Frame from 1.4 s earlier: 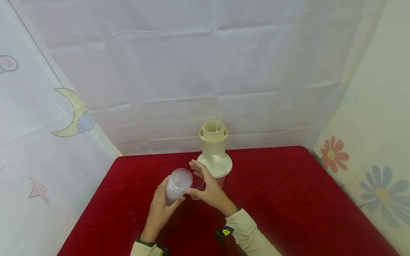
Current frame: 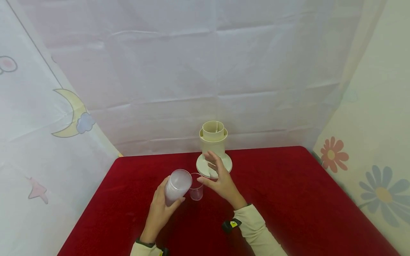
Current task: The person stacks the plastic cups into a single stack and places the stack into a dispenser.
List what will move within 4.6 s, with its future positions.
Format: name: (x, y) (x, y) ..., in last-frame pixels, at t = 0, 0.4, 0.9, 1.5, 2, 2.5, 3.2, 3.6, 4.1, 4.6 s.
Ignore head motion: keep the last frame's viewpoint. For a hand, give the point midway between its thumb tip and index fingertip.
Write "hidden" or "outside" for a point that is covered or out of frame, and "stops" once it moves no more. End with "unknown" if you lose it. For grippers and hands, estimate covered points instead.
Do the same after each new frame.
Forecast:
right hand: (208, 166) (212, 163) (216, 161) (222, 158) (224, 161) (223, 165) (221, 169) (220, 170) stops

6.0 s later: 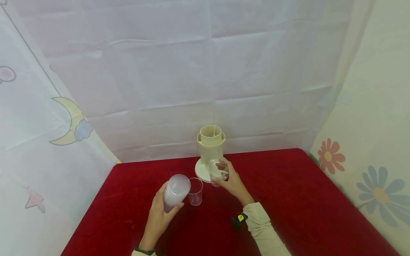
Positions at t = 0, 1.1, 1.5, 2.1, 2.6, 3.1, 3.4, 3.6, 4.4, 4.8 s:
clear plastic cup: (218, 174) (219, 167) (219, 164) (216, 164) (215, 164) (209, 168) (206, 169) (204, 170) (191, 181) (184, 182)
right hand: (221, 170) (222, 165) (221, 163) (219, 163) (217, 164) (212, 168) (209, 169) (207, 171) (193, 181) (189, 182)

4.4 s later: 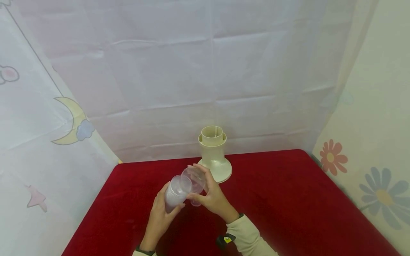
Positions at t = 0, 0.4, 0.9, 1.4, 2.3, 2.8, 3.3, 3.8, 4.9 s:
clear plastic cup: (192, 181) (185, 183) (181, 185) hidden hidden hidden hidden hidden hidden
right hand: (194, 181) (190, 183) (191, 182) (195, 180) (204, 173) (206, 172) (207, 172) (206, 176) (199, 186)

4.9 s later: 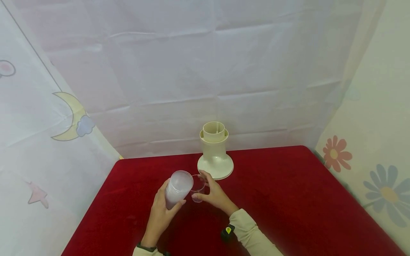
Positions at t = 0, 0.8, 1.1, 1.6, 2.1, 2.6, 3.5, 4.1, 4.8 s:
clear plastic cup: (198, 188) (198, 187) (199, 187) (203, 181) (208, 174) (209, 174) (212, 167) stops
right hand: (200, 183) (199, 185) (201, 184) (206, 178) (212, 171) (212, 171) (215, 166) (217, 163) (213, 165)

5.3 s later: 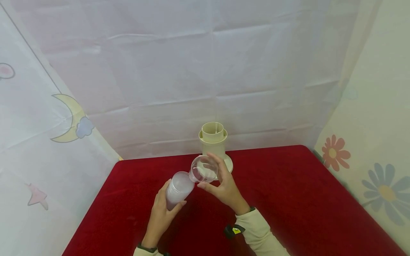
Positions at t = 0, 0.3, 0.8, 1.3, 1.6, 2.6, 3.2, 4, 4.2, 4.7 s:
clear plastic cup: (203, 170) (199, 173) (194, 177) (189, 180) (187, 182) (183, 183) hidden hidden hidden hidden
left hand: (181, 193) (181, 193) (182, 193) (182, 193) (182, 193) (181, 192) (181, 193) (180, 191) (181, 191) (187, 187)
right hand: (207, 170) (202, 173) (197, 177) (193, 180) (192, 181) (191, 188) (187, 191) (187, 191) (188, 189) (196, 184)

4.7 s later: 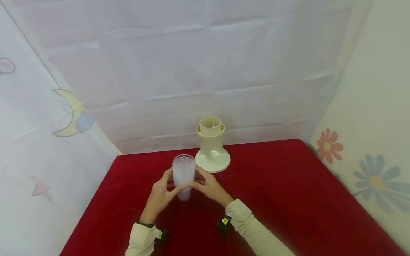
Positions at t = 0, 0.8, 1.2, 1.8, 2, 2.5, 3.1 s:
stack of translucent plastic cups: (184, 176) (199, 169) (202, 165) (205, 154) (206, 149) (208, 136) (209, 120)
left hand: (185, 179) (200, 167) (204, 163) (207, 153) (208, 147) (209, 135) (209, 119)
right hand: (193, 176) (207, 166) (211, 162) (214, 150) (215, 146) (217, 134) (219, 118)

